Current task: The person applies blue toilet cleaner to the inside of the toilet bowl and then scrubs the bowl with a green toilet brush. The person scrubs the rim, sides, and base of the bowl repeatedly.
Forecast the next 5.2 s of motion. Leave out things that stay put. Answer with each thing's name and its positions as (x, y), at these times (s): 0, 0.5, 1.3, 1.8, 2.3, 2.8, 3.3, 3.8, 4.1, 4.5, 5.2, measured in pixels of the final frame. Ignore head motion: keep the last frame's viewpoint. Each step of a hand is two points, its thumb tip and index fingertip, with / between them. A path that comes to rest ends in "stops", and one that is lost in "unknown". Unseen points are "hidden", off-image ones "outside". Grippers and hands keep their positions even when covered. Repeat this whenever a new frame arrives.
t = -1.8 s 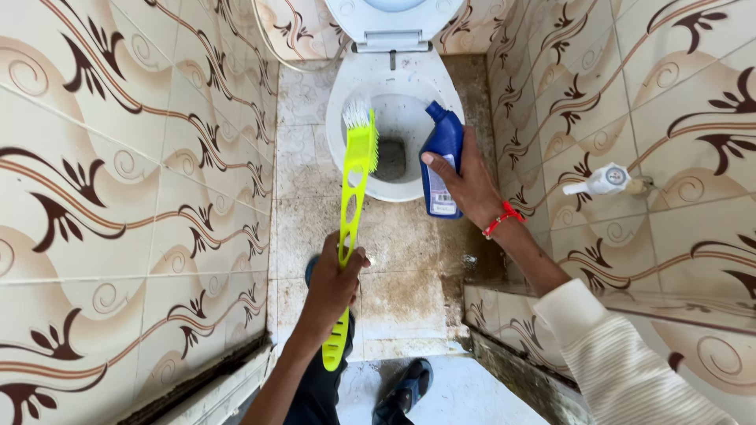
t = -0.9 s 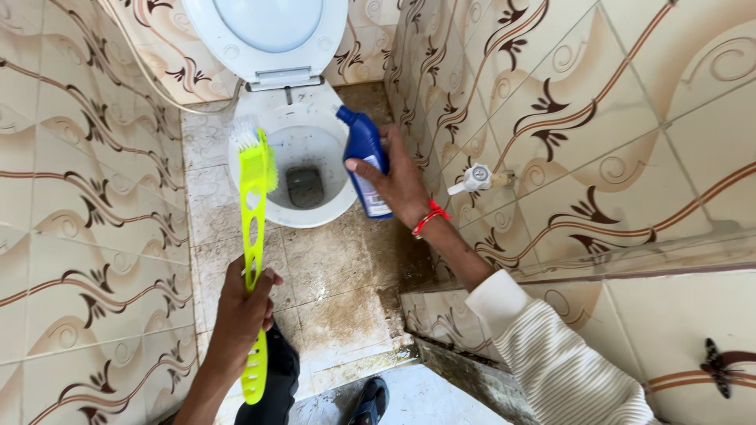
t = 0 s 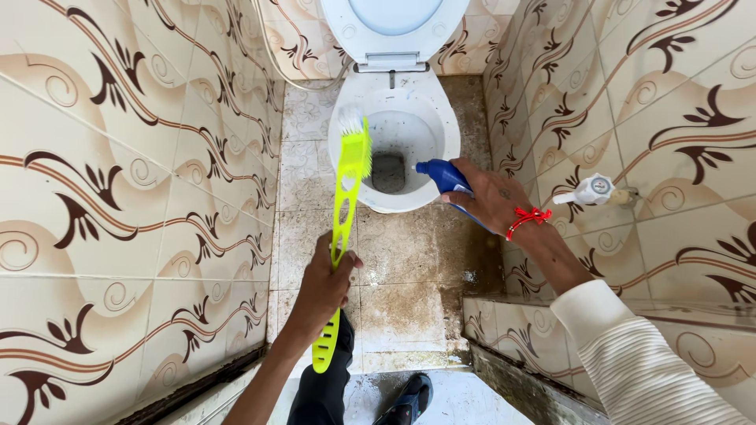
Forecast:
neon green toilet brush: (341, 231) (343, 275) (342, 276) (343, 273) (345, 269) (348, 265) (355, 258) (363, 238) (358, 218) (351, 200) (334, 181)
blue toilet cleaner bottle: (458, 189) (456, 193) (447, 189) (443, 188) (453, 191) (478, 186) (500, 167) (503, 143) (495, 117) (490, 87) (432, 42)
left hand: (352, 257)/(346, 235) (352, 296)/(350, 281) (351, 295)/(351, 280) (354, 294)/(353, 278) (353, 290)/(353, 274) (358, 286)/(355, 269) (365, 278)/(360, 260) (372, 257)/(367, 240) (368, 237)/(363, 222) (361, 216)/(357, 203) (344, 199)/(340, 186)
right hand: (441, 197)/(451, 169) (439, 202)/(449, 176) (437, 201)/(446, 176) (438, 200)/(446, 174) (442, 200)/(451, 177) (460, 192)/(466, 164) (480, 168)/(489, 147) (482, 143)/(493, 124) (474, 116)/(493, 104) (467, 86)/(487, 72) (411, 45)/(433, 32)

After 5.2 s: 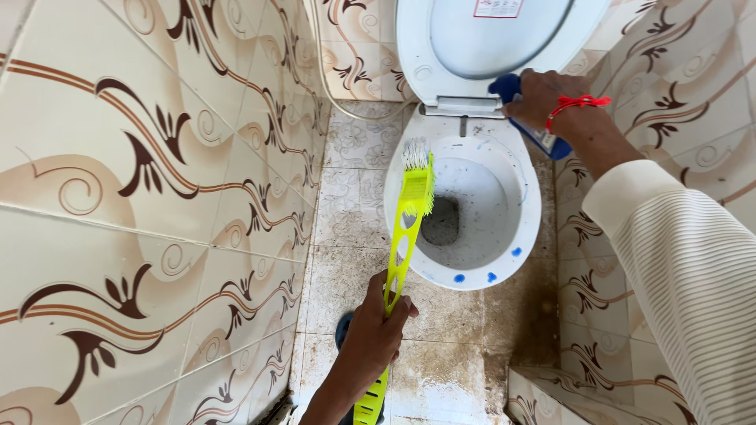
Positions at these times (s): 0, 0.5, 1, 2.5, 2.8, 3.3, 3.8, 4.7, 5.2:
neon green toilet brush: (396, 274) (385, 268) (404, 256) (376, 217) (375, 217) (372, 216) (371, 218) (359, 220) (359, 224)
blue toilet cleaner bottle: (528, 112) (505, 103) (530, 127) (511, 92) (544, 87) (487, 69) (496, 59) (455, 89) (515, 99)
left hand: (407, 303)/(400, 278) (397, 297)/(390, 270) (418, 273)/(411, 249) (379, 248)/(373, 226) (380, 245)/(372, 223) (379, 241)/(373, 221) (378, 244)/(372, 220) (368, 241)/(359, 222) (369, 242)/(361, 222)
right hand: (502, 112)/(531, 98) (481, 104)/(504, 86) (512, 122)/(536, 106) (506, 100)/(520, 88) (534, 96)/(549, 80) (488, 74)/(496, 67) (494, 65)/(507, 53) (444, 90)/(457, 80) (521, 111)/(530, 104)

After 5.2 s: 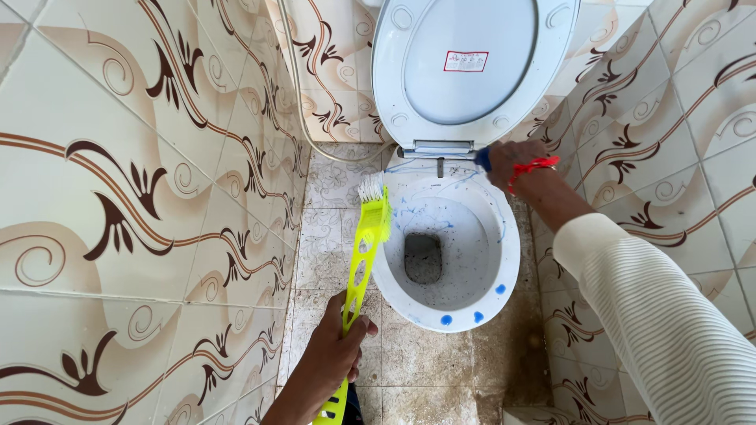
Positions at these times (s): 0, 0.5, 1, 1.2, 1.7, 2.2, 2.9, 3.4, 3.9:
neon green toilet brush: (353, 301) (352, 306) (351, 305) (350, 304) (357, 316) (350, 362) (339, 385) (383, 331) (380, 339)
blue toilet cleaner bottle: (496, 165) (467, 163) (461, 174) (453, 175) (472, 207) (446, 309) (423, 268) (462, 329) (485, 327)
left hand: (364, 322)/(354, 298) (365, 322)/(359, 299) (366, 321)/(359, 298) (364, 320)/(354, 299) (369, 336)/(356, 302) (363, 388)/(352, 353) (354, 410)/(343, 366) (399, 352)/(375, 302) (393, 364)/(375, 311)
right hand: (503, 176)/(510, 169) (467, 169)/(474, 162) (460, 176)/(470, 170) (449, 177)/(459, 169) (454, 202)/(470, 188) (427, 318)/(435, 292) (401, 271)/(417, 255) (440, 327)/(457, 308) (467, 326)/(479, 314)

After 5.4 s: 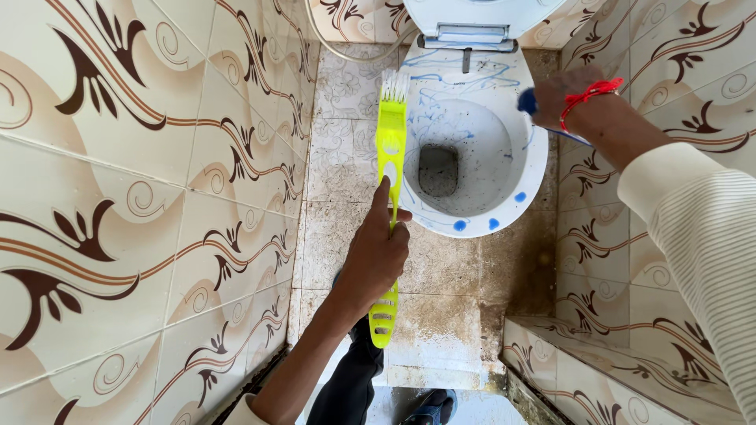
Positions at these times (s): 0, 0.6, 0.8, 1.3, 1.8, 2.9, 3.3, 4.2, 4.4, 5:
neon green toilet brush: (389, 203) (385, 209) (386, 207) (384, 207) (389, 207) (388, 301) (397, 331) (354, 286) (351, 267) (352, 252)
blue toilet cleaner bottle: (548, 114) (530, 155) (518, 177) (481, 180) (516, 118) (544, 263) (534, 317) (452, 104) (455, 78) (444, 81)
left hand: (398, 233)/(384, 186) (398, 232)/(383, 183) (399, 232)/(385, 183) (399, 233)/(384, 184) (399, 235)/(385, 186) (403, 336)/(380, 270) (412, 365)/(384, 299) (366, 308)/(339, 257) (364, 295)/(337, 247) (363, 276)/(339, 228)
right hand: (537, 119)/(552, 112) (527, 164)/(534, 154) (494, 187)/(496, 170) (458, 194)/(461, 181) (509, 127)/(502, 121) (547, 239)/(540, 224) (536, 298)/(526, 283) (428, 106)/(442, 72) (430, 79)/(445, 52) (420, 85)/(435, 63)

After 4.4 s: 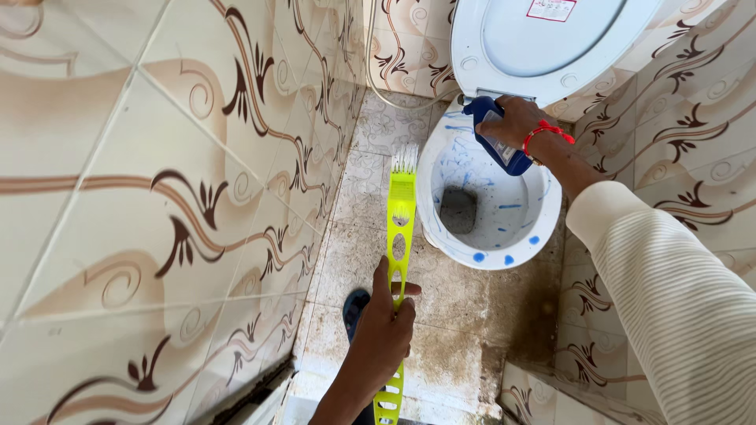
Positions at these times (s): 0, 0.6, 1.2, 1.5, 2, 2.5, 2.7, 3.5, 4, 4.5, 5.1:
neon green toilet brush: (397, 281) (400, 267) (398, 305) (405, 328) (432, 305) (436, 285) (439, 288) (429, 287) (422, 321) (422, 339) (421, 395)
blue toilet cleaner bottle: (499, 135) (486, 137) (477, 221) (518, 265) (598, 206) (576, 176) (569, 167) (560, 224) (524, 222) (510, 268) (526, 320)
left hand: (409, 307)/(384, 261) (411, 289)/(389, 244) (411, 332)/(386, 281) (416, 351)/(395, 296) (441, 332)/(421, 281) (447, 312)/(426, 267) (448, 316)/(428, 265) (439, 317)/(417, 265) (436, 349)/(413, 288) (435, 367)/(411, 310) outside/(412, 366)
right hand: (479, 131)/(492, 112) (466, 136)/(479, 120) (456, 225)/(461, 203) (499, 268)/(504, 253) (580, 203)/(596, 191) (562, 171)/(578, 159) (561, 162)/(569, 153) (547, 226)/(550, 213) (512, 226)/(513, 207) (501, 268)/(509, 235) (517, 339)/(543, 315)

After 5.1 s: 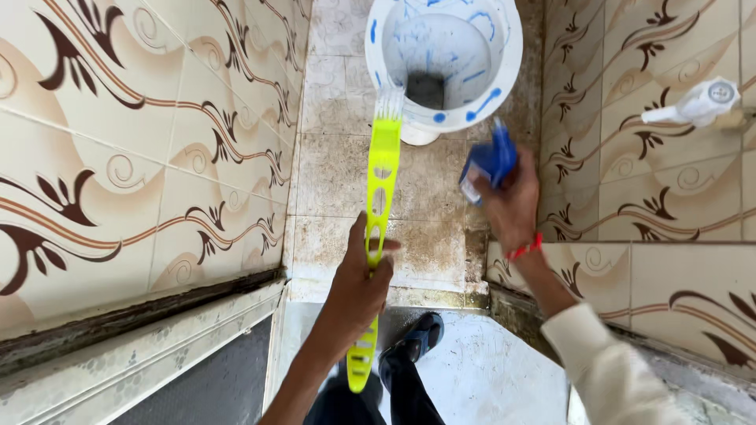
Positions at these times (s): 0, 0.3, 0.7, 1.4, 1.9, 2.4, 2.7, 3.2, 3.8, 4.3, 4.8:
neon green toilet brush: (374, 236) (381, 321) (400, 368) outside outside outside outside outside outside outside outside
blue toilet cleaner bottle: (489, 165) (480, 301) (502, 358) (520, 365) (451, 363) (451, 363) (451, 363) hidden hidden hidden hidden
left hand: (386, 266)/(365, 215) (392, 340)/(373, 294) (405, 391)/(397, 342) outside outside outside/(397, 413) outside outside outside outside outside
right hand: (474, 179)/(498, 150) (467, 306)/(486, 286) (491, 359)/(512, 353) (515, 370)/(529, 361) outside/(460, 412) outside outside outside outside outside outside

